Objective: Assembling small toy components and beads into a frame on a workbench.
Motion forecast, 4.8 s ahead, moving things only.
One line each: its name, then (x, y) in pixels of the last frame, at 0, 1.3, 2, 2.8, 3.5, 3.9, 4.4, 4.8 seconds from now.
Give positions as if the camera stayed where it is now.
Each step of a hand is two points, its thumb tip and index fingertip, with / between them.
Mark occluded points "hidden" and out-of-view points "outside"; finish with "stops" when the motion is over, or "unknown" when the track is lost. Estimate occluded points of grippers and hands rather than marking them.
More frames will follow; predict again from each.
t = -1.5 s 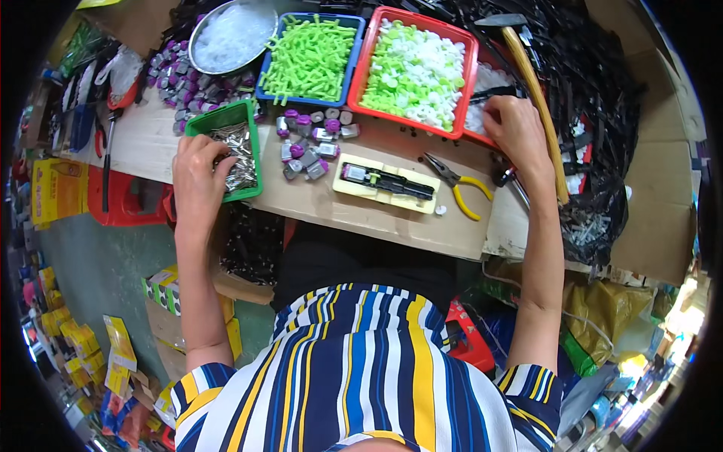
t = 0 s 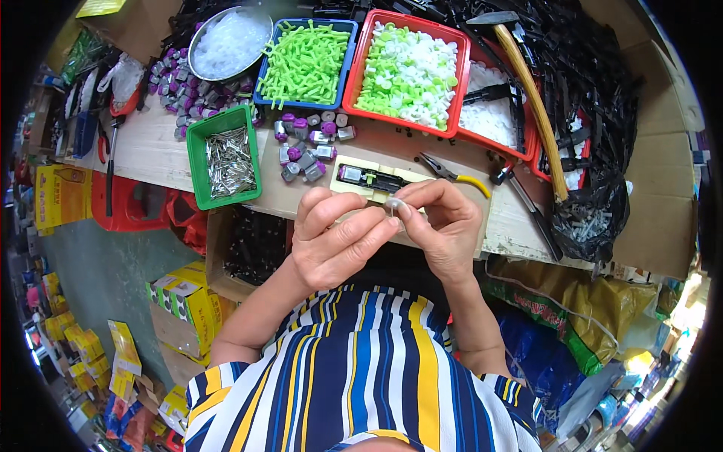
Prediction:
small translucent white gear: (394, 207) (381, 219) (387, 191) (381, 186) hidden hidden hidden hidden
small white gear: (440, 209) (440, 209) (440, 209) (440, 209) (440, 209) (440, 209) (441, 209) (413, 222)
small metal axle pin: (378, 205) (381, 222) hidden hidden hidden hidden hidden hidden
left hand: (380, 234)/(392, 219) (388, 236)/(388, 200) (377, 218)/(374, 182) (374, 213)/(377, 195) (374, 211)/(377, 194) (373, 213)/(374, 194) (375, 215)/(380, 198) (401, 221)/(408, 209)
right hand: (397, 208)/(401, 206) (395, 223)/(393, 214) (398, 201)/(392, 189) (389, 192)/(388, 183) (394, 195)/(384, 179) (459, 189)/(456, 174) (448, 217)/(451, 209) (426, 238)/(422, 227)

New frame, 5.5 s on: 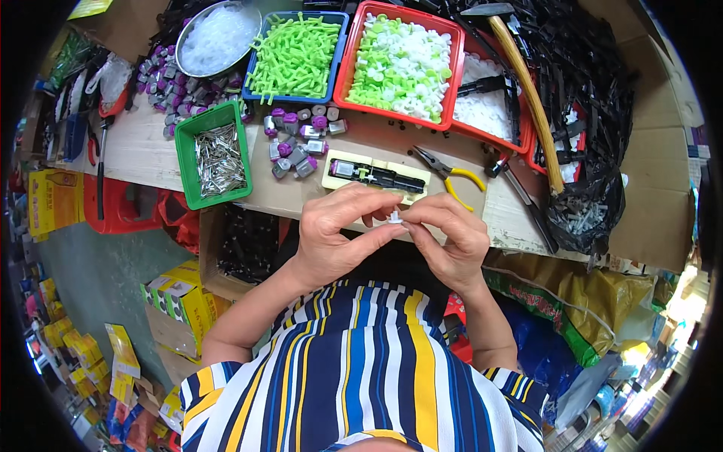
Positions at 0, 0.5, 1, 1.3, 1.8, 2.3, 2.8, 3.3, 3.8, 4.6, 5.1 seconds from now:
grey plastic tube part: hidden hidden hidden hidden hidden hidden hidden hidden hidden (563, 207) (544, 203)
green plastic rod: hidden hidden hidden hidden hidden hidden hidden hidden hidden (274, 29) (206, 44)
small white gear: (394, 217) (386, 212) (381, 177) (381, 176) (380, 175) stops
left hand: (399, 229)/(401, 200) (388, 231)/(387, 193) (368, 214)/(370, 191) (371, 212)/(376, 192) (374, 209)/(378, 188) (372, 205)/(373, 187) (363, 199)/(370, 185) (364, 203)/(372, 186) (298, 112)/(295, 95) (272, 22)/(275, 25) (200, 46)/(207, 28)
right hand: (406, 225)/(407, 214) (400, 218)/(397, 211) (392, 183)/(391, 175) (391, 183)/(392, 175) (395, 182)/(393, 171) (393, 202)/(385, 178) (481, 194)/(478, 176) (567, 217)/(562, 204) (571, 216)/(574, 208) (565, 216)/(568, 209) (546, 212)/(549, 205)

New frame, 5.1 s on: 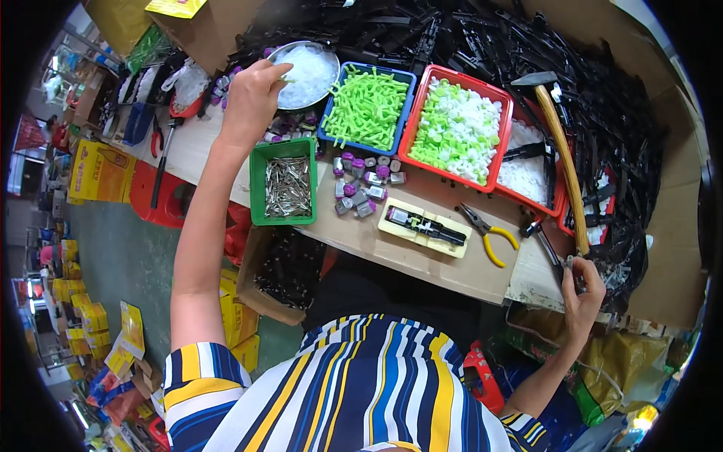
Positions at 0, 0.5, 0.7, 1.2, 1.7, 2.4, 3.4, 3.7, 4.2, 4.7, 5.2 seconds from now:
grey plastic tube part: (569, 262) (565, 262) (559, 249) (487, 223) (486, 218) (467, 235) (456, 235) (454, 237) (457, 244) (463, 238) (452, 237)
green plastic rod: (287, 79) (290, 79) (298, 87) (439, 215) (441, 217) (448, 229) (441, 230) (437, 230) (442, 237) (444, 228) (434, 227)
left hand: (281, 80)/(289, 65) (285, 77)/(293, 69) (298, 94)/(301, 82) (418, 214)/(421, 200) (421, 218)/(424, 202) (431, 229)/(434, 215) (432, 234)/(439, 221) (429, 232)/(436, 220) (431, 238)/(438, 230) (421, 231)/(427, 214) (417, 244)/(424, 232)
right hand: (570, 270)/(574, 264) (567, 269)/(570, 264) (558, 257)/(561, 249) (483, 228)/(486, 213) (482, 229)/(485, 213) (471, 241)/(475, 227) (462, 243)/(466, 227) (458, 250)/(465, 229) (455, 263)/(462, 240) (466, 255)/(473, 233) (459, 252)/(465, 231)

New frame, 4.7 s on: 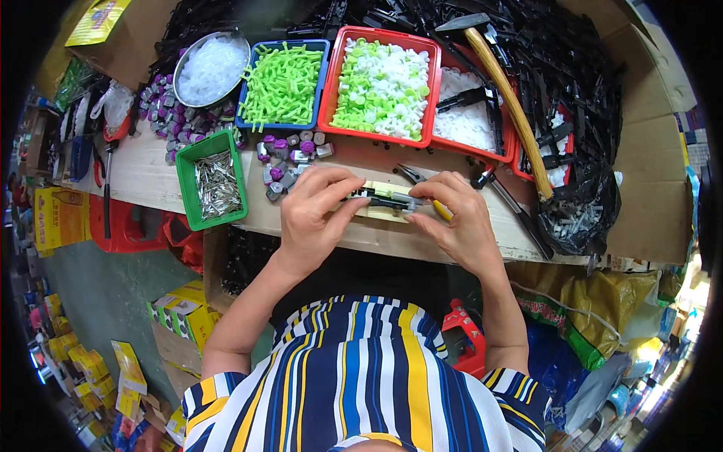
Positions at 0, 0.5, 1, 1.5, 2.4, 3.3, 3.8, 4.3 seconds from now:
long black plastic frame cover: hidden hidden hidden hidden hidden hidden (527, 159) (396, 203)
left hand: (360, 202)/(361, 183) (362, 216)/(365, 202) (359, 214)/(364, 202) unknown
right hand: (415, 219)/(418, 194) (408, 216)/(409, 194) (401, 218)/(404, 194) (402, 218)/(404, 191) (425, 206)/(424, 189) (571, 139)/(561, 117) (502, 166)/(501, 149) (418, 211)/(430, 172)

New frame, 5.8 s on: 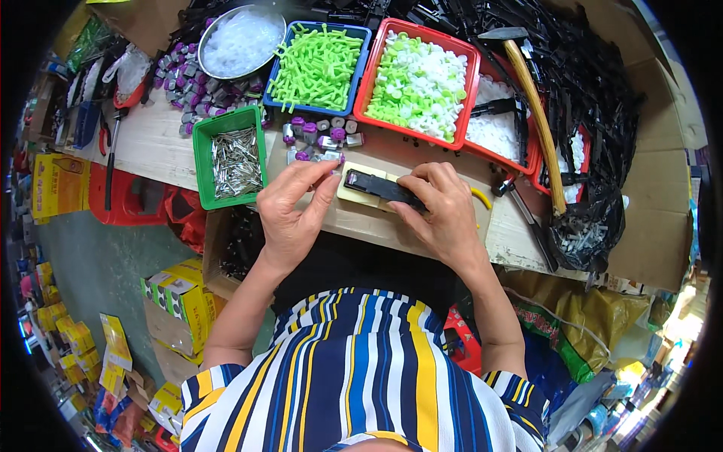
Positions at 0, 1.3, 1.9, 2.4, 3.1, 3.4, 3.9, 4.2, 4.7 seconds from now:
wooden-handled hammer: (534, 102) (535, 101) (486, 242) (499, 247) (497, 248) (493, 250) (475, 230) (471, 233) (485, 238)
left hand: (335, 178)/(334, 159) (387, 212)/(391, 187) stops
right hand: (397, 206)/(406, 183) (534, 102)/(535, 82) (479, 253)/(484, 219) (481, 256)/(491, 216) (489, 258)/(497, 222) (477, 258)/(486, 221) (474, 246)/(477, 209) (473, 249)/(478, 214) (478, 252)/(483, 217)

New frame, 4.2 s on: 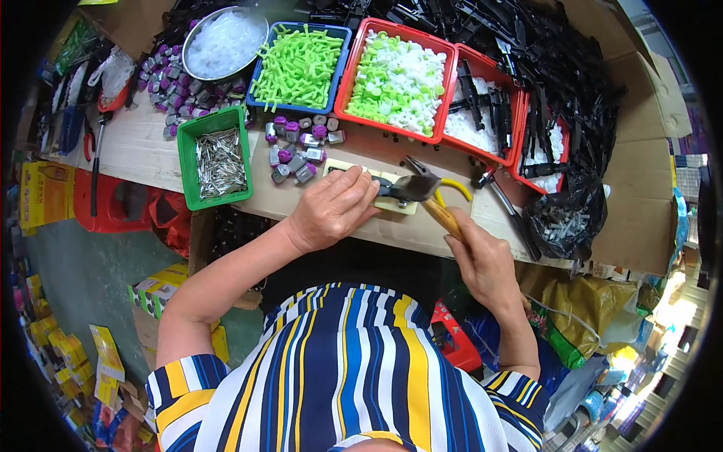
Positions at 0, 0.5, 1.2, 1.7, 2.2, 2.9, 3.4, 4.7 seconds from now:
wooden-handled hammer: (452, 225) (466, 229) (484, 239) (458, 234) (436, 212) (434, 200) (465, 221) (463, 218)
left hand: (371, 205)/(375, 184) (370, 205)/(374, 185) (367, 206)/(373, 185) (369, 204)/(374, 184) (369, 208)/(374, 187) (369, 207)/(376, 193) (368, 208)/(376, 193) (357, 201)/(361, 188)
right hand: (455, 240)/(458, 206) (460, 243)/(463, 208) (472, 249)/(481, 216) (449, 244)/(453, 210) (434, 227)/(435, 195) (433, 218)/(434, 181) (453, 234)/(458, 201) (452, 229)/(455, 195)

